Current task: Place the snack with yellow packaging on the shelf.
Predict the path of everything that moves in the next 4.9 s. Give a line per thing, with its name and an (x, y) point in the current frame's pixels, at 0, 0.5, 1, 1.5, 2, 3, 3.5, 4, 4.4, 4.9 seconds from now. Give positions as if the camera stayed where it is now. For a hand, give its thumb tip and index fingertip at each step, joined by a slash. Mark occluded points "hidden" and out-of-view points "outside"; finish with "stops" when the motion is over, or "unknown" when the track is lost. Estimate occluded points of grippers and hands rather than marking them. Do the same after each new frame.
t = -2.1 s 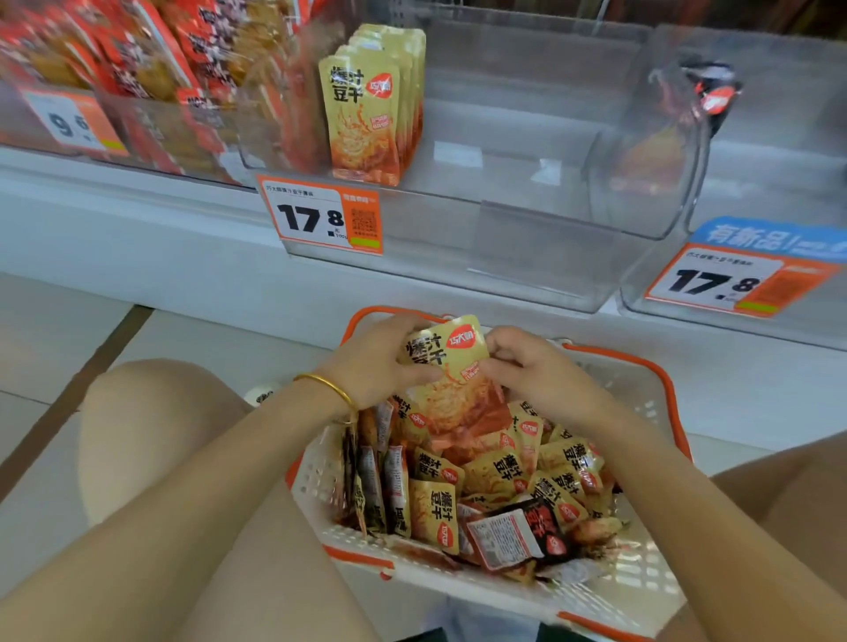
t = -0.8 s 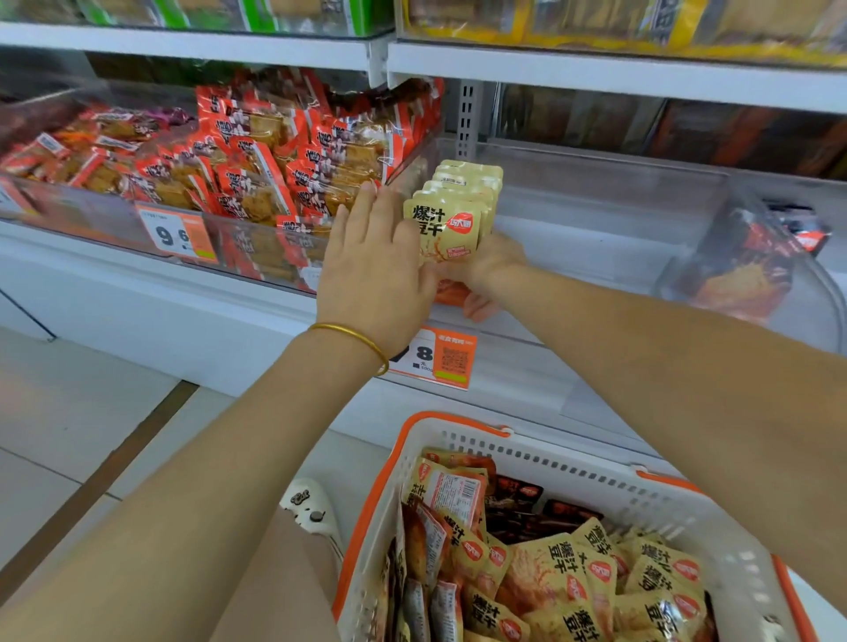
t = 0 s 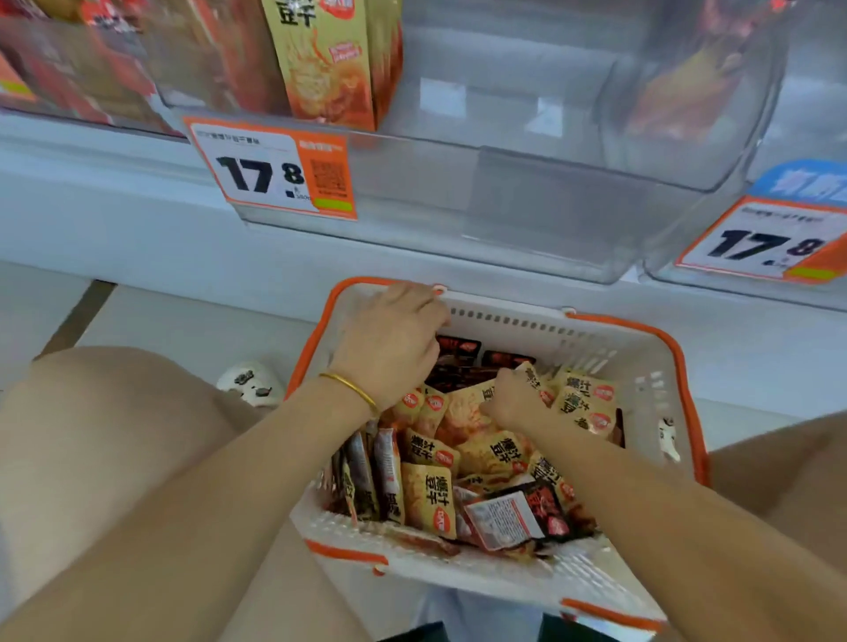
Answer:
yellow tofu snack packet: (470, 409) (472, 394) (416, 62) (332, 56) (335, 52) (321, 46) (321, 46) (321, 46) hidden hidden
yellow tofu snack packet: hidden hidden (503, 415) (503, 415) (503, 415) (515, 392) (452, 394) (423, 89) (331, 52) (333, 66)
left hand: (424, 337)/(434, 332) (465, 391)/(477, 363) (372, 32)/(354, 98) (278, 57)/outside (287, 34)/outside (416, 350)/(420, 336) (445, 379)/(452, 365) (309, 47)/(320, 115) (244, 36)/outside (263, 32)/outside
right hand: (483, 400)/(499, 385) (465, 360)/(462, 346) (407, 75)/(392, 57) (303, 97)/(350, 98) (311, 86)/(369, 115) (510, 408)/(499, 392) (444, 339)/(441, 325) (423, 95)/(401, 86) (313, 84)/(331, 66) (314, 96)/(359, 107)

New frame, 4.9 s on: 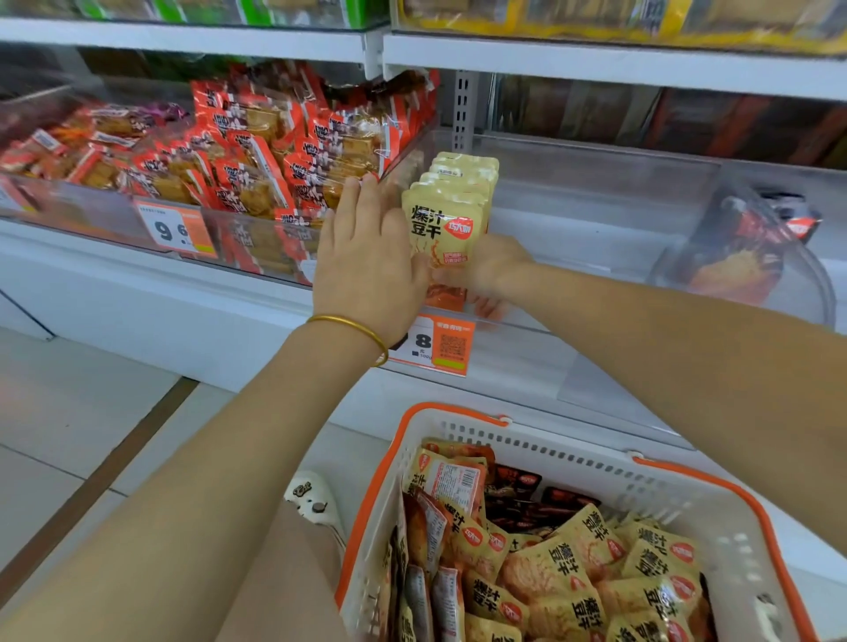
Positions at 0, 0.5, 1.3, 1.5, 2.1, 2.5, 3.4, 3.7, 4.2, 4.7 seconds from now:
yellow tofu snack packet: (566, 616) (566, 616) (554, 578) (560, 554) (549, 315) (449, 244) (431, 245) stops
yellow tofu snack packet: (544, 569) (544, 569) (544, 569) (544, 569) (544, 569) (544, 569) (544, 569) (544, 569) (555, 583) (568, 504)
left hand: (415, 243)/(393, 204) (485, 422)/(499, 397) (542, 554)/(541, 509) (550, 553)/(546, 538) (497, 309)/(486, 339) (418, 247)/(403, 229) (441, 299)/(455, 271) (523, 504)/(529, 490) (518, 488)/(524, 472) (541, 449)/(535, 446)
right hand: (428, 269)/(458, 274) (538, 348)/(554, 370) (556, 544)/(560, 550) (566, 511)/(560, 505) (555, 335)/(535, 308) (441, 272)/(450, 252) (470, 248)/(514, 284) (572, 530)/(594, 563) (571, 576)/(587, 566) (595, 512)/(563, 484)

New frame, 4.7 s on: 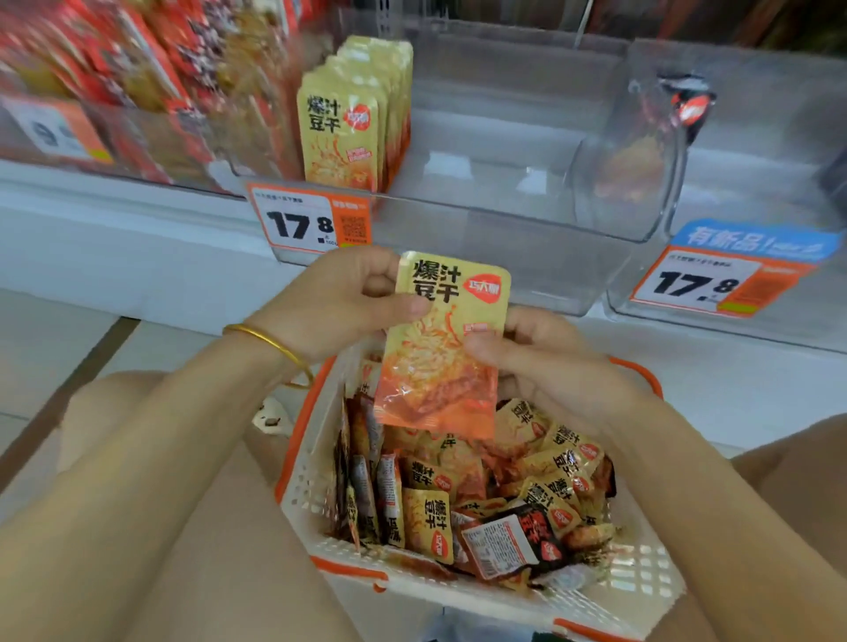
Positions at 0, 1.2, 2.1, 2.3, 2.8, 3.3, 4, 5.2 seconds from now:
yellow tofu snack packet: (443, 344) (343, 134) (327, 139) (327, 139) (327, 139) (327, 139) hidden hidden
yellow tofu snack packet: (402, 427) (402, 427) (402, 427) (401, 423) (401, 385) (388, 72) (333, 139) (332, 140)
yellow tofu snack packet: (381, 378) (381, 378) (381, 378) (381, 378) (381, 378) (381, 378) (381, 378) (410, 378)
left hand: (428, 308)/(423, 305) (299, 130)/(290, 131) (382, 336)/(393, 337) (379, 333)/(388, 334) (399, 343)/(390, 343) (251, 83)/(272, 79) (311, 139)/(300, 143) (358, 323)/(365, 331)
right hand: (462, 344)/(442, 330) (324, 168)/(370, 184) (395, 406)/(407, 397) (419, 416)/(416, 405) (428, 331)/(431, 326) (411, 60)/(413, 62) (338, 152)/(372, 174) (439, 371)/(430, 379)

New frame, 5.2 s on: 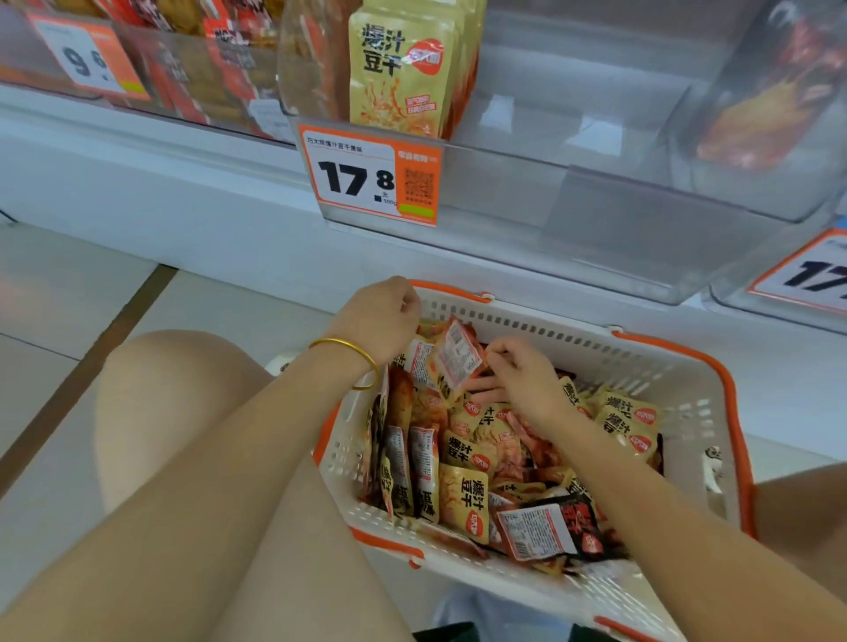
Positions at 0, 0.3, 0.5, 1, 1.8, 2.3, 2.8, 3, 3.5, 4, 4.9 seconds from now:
yellow tofu snack packet: (458, 357) (438, 346) (441, 348) (483, 334) (395, 95) (397, 77) (398, 76) (398, 76) (398, 76) (398, 76) hidden
yellow tofu snack packet: (420, 360) (420, 360) (420, 360) (420, 360) (420, 360) (420, 360) (420, 360) (427, 356) (437, 357) (468, 389) (399, 85)
left hand: (409, 297)/(415, 306) (432, 324)/(424, 337) (430, 338)/(430, 336) (406, 213)/(412, 261) (373, 82)/(338, 58) (383, 157)/(388, 118) (411, 320)/(413, 313) (379, 313)/(389, 307) (423, 328)/(421, 327) (439, 324)/(452, 309) (372, 90)/(332, 20)
right hand: (490, 353)/(480, 361) (494, 370)/(484, 377) (494, 359)/(494, 345) (523, 314)/(481, 293) (395, 96)/(418, 81) (436, 78)/(488, 44) (454, 383)/(465, 384) (444, 369)/(449, 372) (472, 388)/(460, 381) (463, 344)/(451, 327) (392, 120)/(421, 101)

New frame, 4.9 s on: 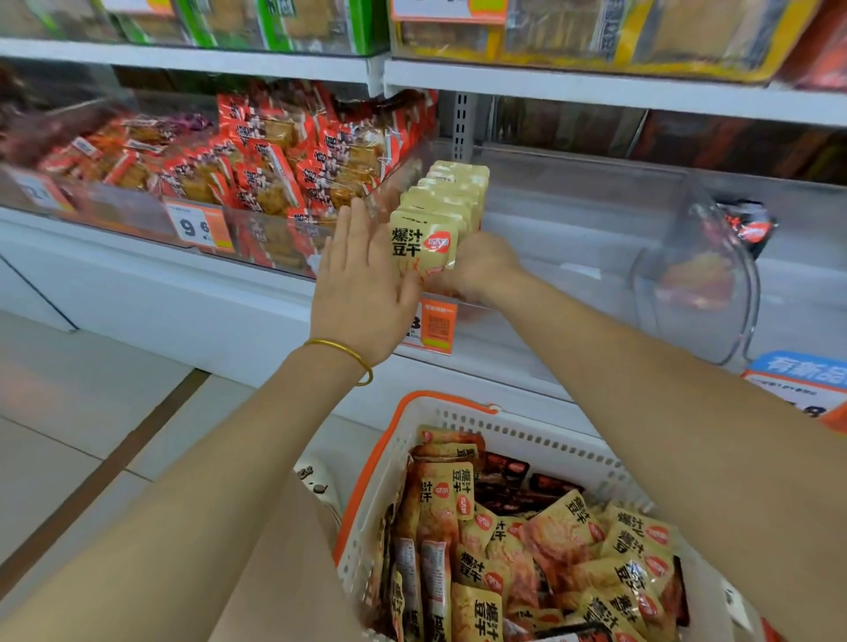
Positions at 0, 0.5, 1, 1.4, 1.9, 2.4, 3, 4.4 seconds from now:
yellow tofu snack packet: (447, 492) (447, 492) (447, 492) (442, 486) (483, 481) (486, 262) (416, 259) (409, 254)
left hand: (408, 267)/(382, 221) (411, 310)/(405, 269) (424, 408)/(423, 410) (426, 405)/(432, 407) (471, 444)/(464, 412) (417, 223)/(404, 218) (425, 273)/(376, 217) (433, 434)/(439, 415)
right hand: (417, 274)/(438, 259) (428, 258)/(458, 261) (467, 484)/(472, 500) (444, 508)/(454, 516) (501, 462)/(480, 444) (516, 226)/(516, 222) (420, 258)/(437, 255) (461, 488)/(456, 481)

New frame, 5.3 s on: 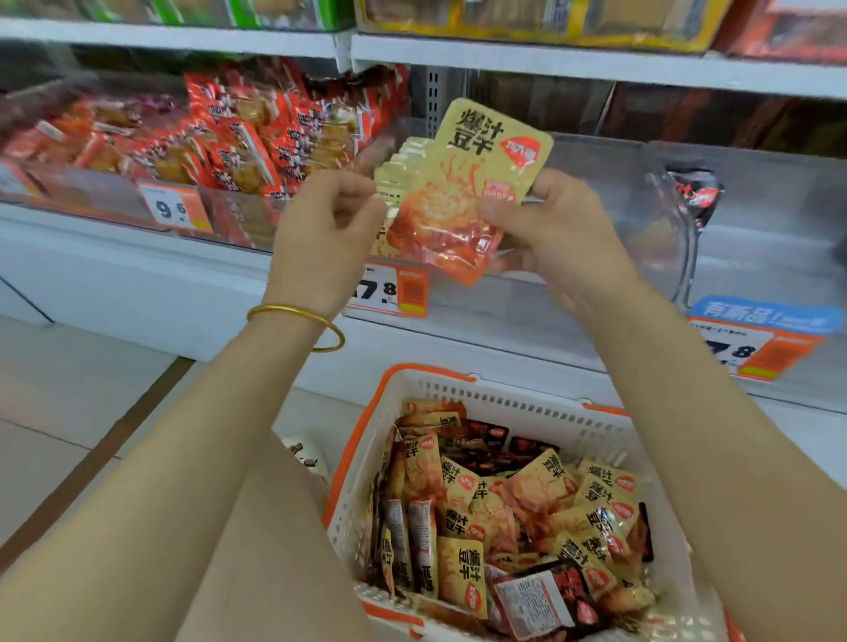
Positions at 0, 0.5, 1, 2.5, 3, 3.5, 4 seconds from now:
yellow tofu snack packet: (470, 189) (391, 232) (389, 236) (389, 232) (389, 232) hidden hidden
yellow tofu snack packet: (423, 543) (423, 543) (423, 543) (458, 426) (466, 242) (390, 229) (383, 238)
left hand: (375, 196)/(375, 188) (373, 257)/(357, 198) (380, 264)/(374, 227) (450, 408)/(449, 392) (379, 233)/(375, 220) (352, 252)/(367, 228) (351, 266)/(363, 247)
right hand: (474, 210)/(476, 196) (387, 248)/(405, 240) (398, 238)/(425, 252) (494, 399)/(476, 405) (485, 235)/(477, 224) (382, 246)/(392, 234) (390, 261)/(402, 243)

